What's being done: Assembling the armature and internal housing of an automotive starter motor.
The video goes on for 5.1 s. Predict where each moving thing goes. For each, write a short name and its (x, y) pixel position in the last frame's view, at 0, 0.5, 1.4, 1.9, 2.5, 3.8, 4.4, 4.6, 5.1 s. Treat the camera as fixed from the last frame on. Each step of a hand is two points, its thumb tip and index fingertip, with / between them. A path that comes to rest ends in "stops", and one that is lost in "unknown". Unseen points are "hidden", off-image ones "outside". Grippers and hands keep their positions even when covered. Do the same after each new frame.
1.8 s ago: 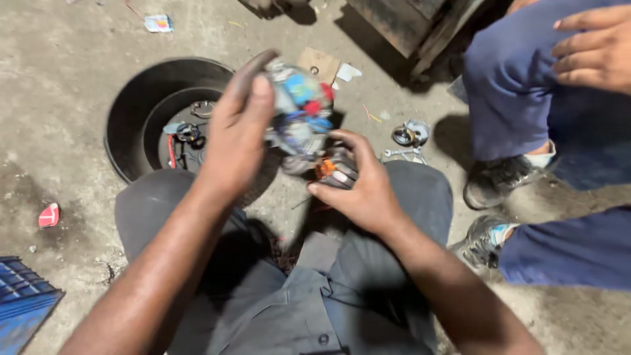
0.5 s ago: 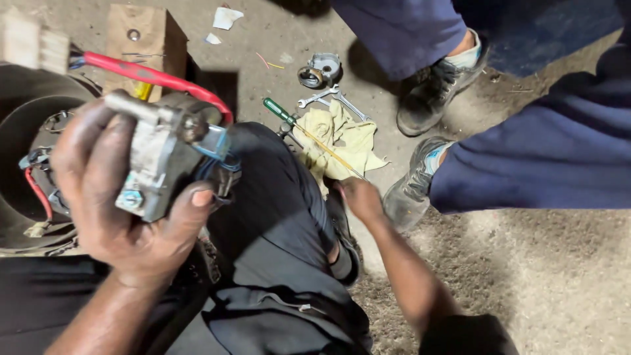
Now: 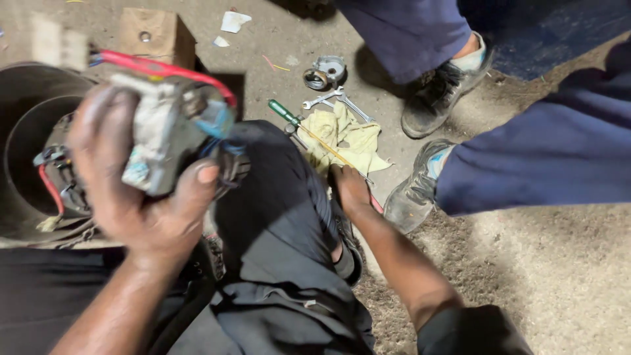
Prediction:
metal motor housing with armature and red cable: (173, 133) (171, 120) (225, 68) (280, 95) (297, 90) (245, 67) (269, 81) (270, 98) (277, 105)
large pliers with pink handles: (376, 203) (376, 203) (360, 198) (358, 39) outside outside (394, 60) (353, 143) (333, 148)
left hand: (217, 169)/(128, 108) (227, 160)/(138, 99) (286, 124)/(194, 40) (325, 147)/(243, 47) (331, 154)/(270, 52) (305, 121)/(200, 23) (321, 138)/(219, 48) (319, 136)/(226, 54) (320, 142)/(237, 63)
right hand: (338, 180)/(335, 171) (333, 164)/(343, 151) (361, 200)/(359, 192) (352, 52)/(343, 40) outside outside (545, 103)/(477, 70) (485, 153)/(469, 123) (469, 138)/(444, 113)

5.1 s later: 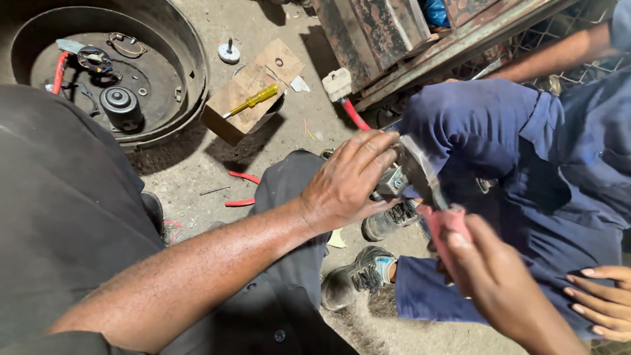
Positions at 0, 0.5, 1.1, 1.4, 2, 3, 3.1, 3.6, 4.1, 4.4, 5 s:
metal motor housing with armature and red cable: (391, 172) (398, 168) (393, 172) (396, 170) (389, 164) (395, 159) (394, 153) (390, 153) (393, 150) (387, 151) (385, 148)
large pliers with pink handles: (439, 205) (450, 205) (443, 213) (459, 213) (426, 201) (424, 218) (437, 216) (422, 210) (431, 213) (417, 208) (422, 206)
left hand: (394, 200)/(394, 146) (396, 200)/(395, 144) (390, 203)/(397, 149) (390, 200)/(396, 147) (370, 198)/(392, 118) (375, 191)/(380, 125) (377, 191)/(381, 125) (375, 186)/(372, 130) (374, 181)/(373, 127) (372, 181)/(369, 128) (367, 183)/(365, 128)
right hand: (467, 236)/(452, 221) (464, 235)/(445, 223) (455, 246)/(440, 237) (455, 239)/(438, 239) (435, 221)/(415, 207) (449, 249)/(428, 231) (450, 247)/(428, 234) (450, 237)/(428, 224) (461, 232)/(434, 220) (469, 227)/(436, 215) (469, 225)/(441, 215)

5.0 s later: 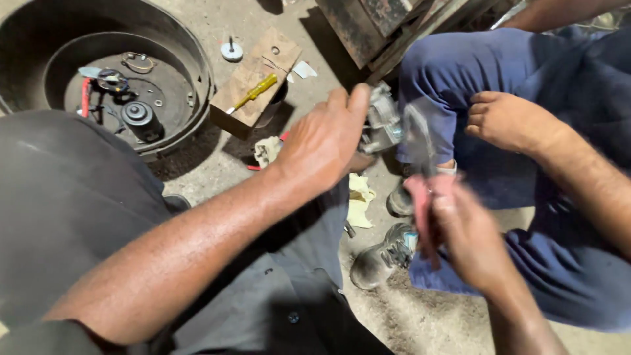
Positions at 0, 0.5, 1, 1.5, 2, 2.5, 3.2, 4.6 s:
metal motor housing with armature and red cable: (379, 120) (379, 120) (367, 121) (368, 118) (365, 113) (367, 117) (370, 117) (309, 157)
large pliers with pink handles: (426, 177) (485, 178) (513, 179) (486, 161) (456, 170) (485, 155) (425, 176) hidden
left hand: (365, 160)/(354, 102) (364, 162)/(356, 101) (359, 162)/(348, 99) (356, 160)/(350, 96) (357, 155)/(344, 93) (355, 156)/(349, 94) (356, 154)/(351, 91) (279, 128)/(286, 149)
right hand: (476, 193)/(448, 186) (463, 202)/(441, 185) (493, 197)/(445, 184) (466, 190)/(442, 177) (446, 200)/(431, 185) (458, 178)/(431, 165) (423, 192)/(411, 190) (371, 139)/(376, 115)

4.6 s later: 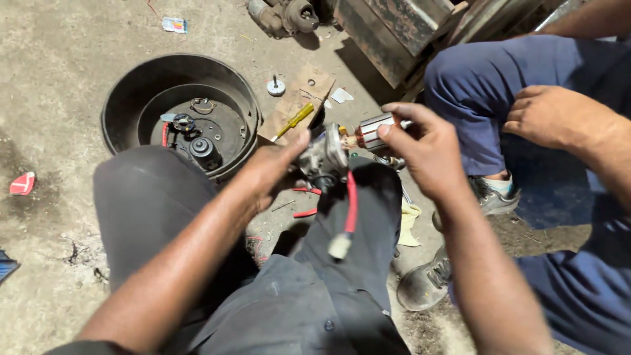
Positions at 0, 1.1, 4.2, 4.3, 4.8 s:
metal motor housing with armature and red cable: (331, 154) (272, 204) (276, 171) (283, 152) (250, 171)
left hand: (303, 132)/(315, 152) (254, 187)/(280, 185) (269, 169)/(268, 165) (261, 153)/(263, 151) (228, 168)/(245, 152)
right hand: (383, 129)/(388, 107) (314, 170)/(306, 146) (349, 144)/(341, 123) (347, 179)/(340, 151) (308, 187)/(304, 151)

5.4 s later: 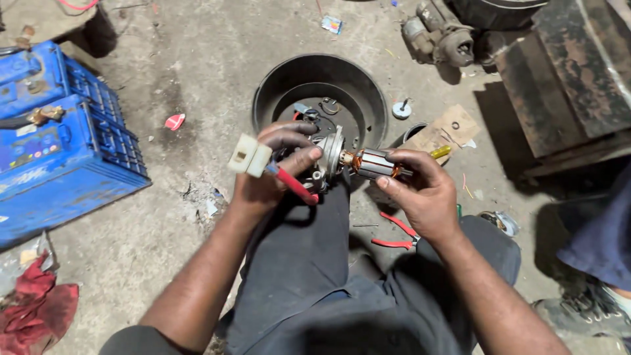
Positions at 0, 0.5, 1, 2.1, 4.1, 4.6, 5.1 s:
metal motor housing with armature and red cable: (330, 160) (317, 162) (316, 164) (315, 166) hidden hidden (319, 167)
left hand: (317, 157)/(308, 147) (286, 148)/(291, 144) (289, 154)/(292, 148) (296, 159)/(293, 155) unknown
right hand: (384, 182)/(392, 159) (383, 184)/(388, 151) (392, 163)/(382, 155) (373, 190)/(379, 176) unknown

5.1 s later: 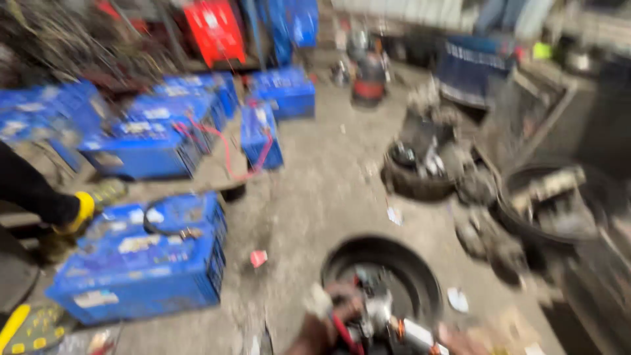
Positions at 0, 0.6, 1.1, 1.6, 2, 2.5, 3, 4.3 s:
metal motor housing with armature and red cable: (377, 316) (368, 308) (373, 309) (374, 306) (367, 301) (377, 310) (374, 310) (366, 301)
left hand: (354, 303)/(352, 298) (346, 292)/(349, 290) (349, 296)/(348, 292) (351, 294)/(350, 291) (345, 292)/(346, 289) (354, 299)/(355, 295) (354, 299)/(354, 294) (342, 295)/(341, 282)
right hand: (459, 349)/(456, 334) (436, 326)/(434, 314) (431, 331)/(434, 316) (426, 340)/(428, 337) outside/(420, 342) outside/(429, 337) (446, 328)/(444, 313) unknown

